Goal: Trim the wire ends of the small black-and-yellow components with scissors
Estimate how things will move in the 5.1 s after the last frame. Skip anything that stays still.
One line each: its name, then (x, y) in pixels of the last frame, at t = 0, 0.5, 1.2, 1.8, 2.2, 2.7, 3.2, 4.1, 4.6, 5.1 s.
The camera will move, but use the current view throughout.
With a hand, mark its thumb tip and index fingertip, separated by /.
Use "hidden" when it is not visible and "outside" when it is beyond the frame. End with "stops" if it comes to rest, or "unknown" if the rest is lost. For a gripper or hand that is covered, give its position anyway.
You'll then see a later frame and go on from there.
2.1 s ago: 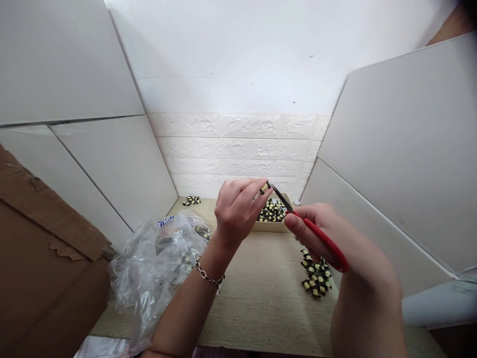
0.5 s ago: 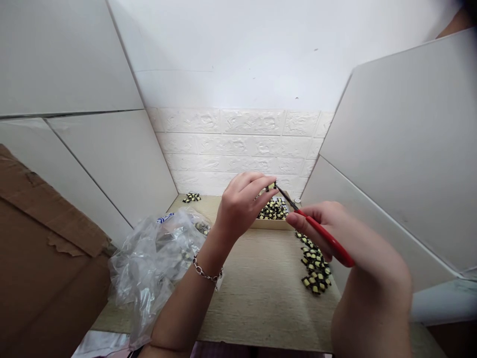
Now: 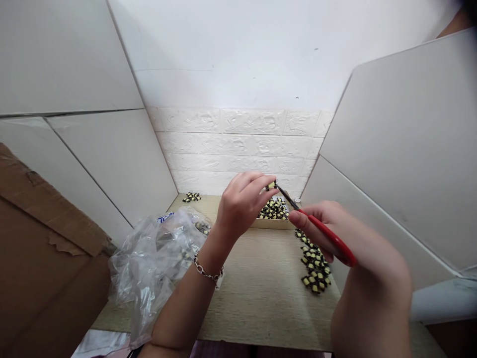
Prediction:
red-handled scissors: (311, 218) (311, 218) (305, 216) (299, 211) (302, 213) (304, 213) (305, 214) (320, 211) stops
left hand: (275, 191)/(276, 180) (277, 193)/(274, 181) (275, 191)/(272, 181) (273, 186)/(269, 177) (270, 184)/(269, 175) (269, 185)/(270, 176) (266, 186)/(268, 178) (270, 177)/(284, 186) (270, 177)/(285, 186) (277, 182)/(284, 183)
right hand: (287, 222)/(316, 237) (288, 223)/(312, 237) (284, 218)/(313, 233) (279, 214)/(306, 226) (279, 215)/(306, 229) (282, 218)/(304, 231) (282, 220)/(305, 239) (295, 200)/(313, 235) (294, 207)/(309, 236) (293, 211)/(312, 237)

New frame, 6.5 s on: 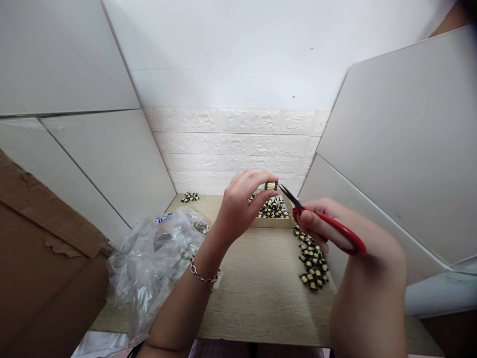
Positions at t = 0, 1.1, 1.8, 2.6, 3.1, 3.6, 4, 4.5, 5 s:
red-handled scissors: (314, 216) (314, 216) (315, 216) (297, 198) stops
small black-and-yellow component: (271, 185) (271, 186) (268, 182) (261, 179) stops
left hand: (275, 193)/(278, 181) (278, 193)/(280, 181) (274, 191)/(275, 179) (267, 187)/(265, 172) (267, 186)/(265, 171) (266, 186)/(263, 171) (264, 184)/(261, 169) (267, 187)/(265, 171) (266, 186)/(265, 171)
right hand: (299, 216)/(317, 234) (296, 218)/(315, 235) (295, 221)/(312, 231) (281, 201)/(309, 211) (280, 200)/(306, 210) (281, 198)/(309, 211) (282, 195)/(309, 207) (280, 200)/(311, 208) (277, 199)/(308, 209)

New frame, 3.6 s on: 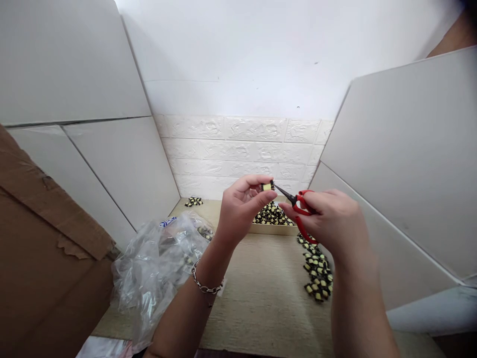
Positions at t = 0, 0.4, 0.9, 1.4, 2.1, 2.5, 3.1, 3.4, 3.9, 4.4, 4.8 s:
red-handled scissors: (301, 206) (304, 202) (303, 205) (302, 205) (300, 204) (300, 203) (300, 204) (300, 204) (299, 203) (299, 204) (318, 203)

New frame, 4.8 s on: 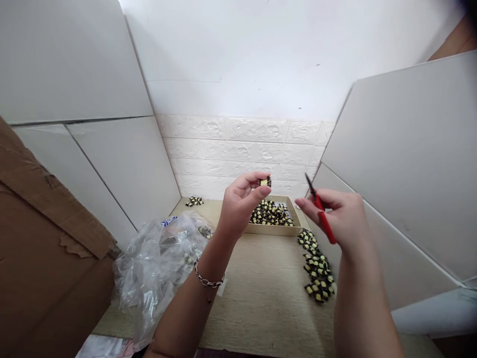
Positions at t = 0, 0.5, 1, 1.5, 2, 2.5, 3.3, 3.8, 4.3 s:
red-handled scissors: (319, 204) (320, 203) (310, 210) (308, 210) (309, 208) (320, 204) (321, 203) (333, 199) (370, 188)
small black-and-yellow component: (265, 182) (277, 191) (274, 188) (276, 190) (276, 190) (283, 193) (283, 194) (281, 192) hidden
left hand: (269, 188)/(268, 175) (283, 200)/(283, 185) (281, 197)/(279, 183) (282, 198)/(282, 185) (283, 198)/(280, 183) (276, 185)/(289, 190) (278, 191)/(296, 190) (275, 187)/(284, 184) (272, 205)/(272, 196)
right hand: (295, 202)/(322, 219) (296, 203)/(326, 218) (291, 215)/(322, 224) (290, 216)/(321, 223) (290, 214)/(321, 223) (298, 204)/(327, 221) (296, 204)/(324, 221) (306, 199)/(325, 216) (346, 184)/(349, 203)

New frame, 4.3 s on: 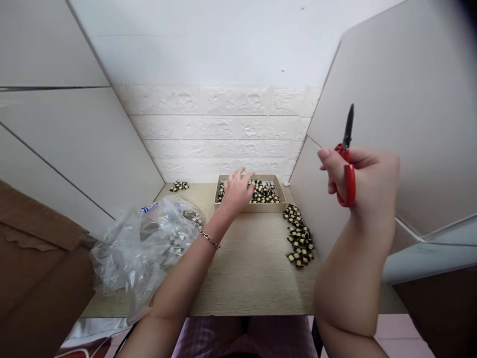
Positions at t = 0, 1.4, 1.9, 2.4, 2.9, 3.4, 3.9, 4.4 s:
red-handled scissors: (345, 154) (348, 155) (284, 169) (277, 176) (277, 174) (268, 174) (278, 172) (277, 169)
small black-and-yellow component: hidden (284, 217) (249, 162) (251, 168) (255, 162) stops
left hand: (254, 184)/(255, 175) (287, 225)/(285, 218) (240, 159)/(256, 167) (242, 164)/(264, 170) (246, 163)/(261, 156) (253, 163)/(260, 158) (249, 163)/(260, 160) (251, 159)/(266, 161)
right hand: (321, 152)/(324, 172) (325, 152)/(335, 177) (258, 169)/(257, 160) (253, 177)/(251, 165) (258, 168)/(261, 175) (261, 173)/(276, 187) (264, 167)/(278, 184) (260, 165)/(266, 178)

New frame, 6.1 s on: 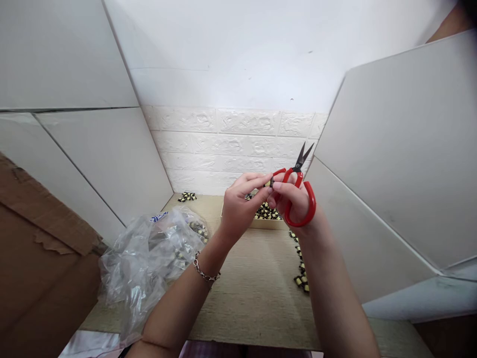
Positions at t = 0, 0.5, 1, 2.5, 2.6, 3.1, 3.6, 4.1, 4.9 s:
red-handled scissors: (295, 178) (296, 179) (303, 179) (302, 180) (302, 180) (302, 179) (296, 180) (297, 183) (283, 181)
small black-and-yellow component: (269, 183) (271, 186) (266, 180) (279, 190) (280, 190) (280, 190) (269, 183) stops
left hand: (271, 190)/(275, 174) (270, 191)/(278, 176) (269, 184)/(274, 176) (281, 194)/(290, 187) (282, 194)/(291, 187) (282, 196)/(290, 189) (272, 190)/(264, 166) (272, 198)/(267, 170) (269, 193)/(269, 176)
right hand: (273, 184)/(270, 190) (273, 188)/(270, 189) (279, 181)/(278, 197) (280, 182)/(285, 205) (280, 181)/(285, 205) (280, 184)/(286, 204) (273, 183)/(273, 178) (269, 192)/(267, 183) (274, 174)/(264, 188)

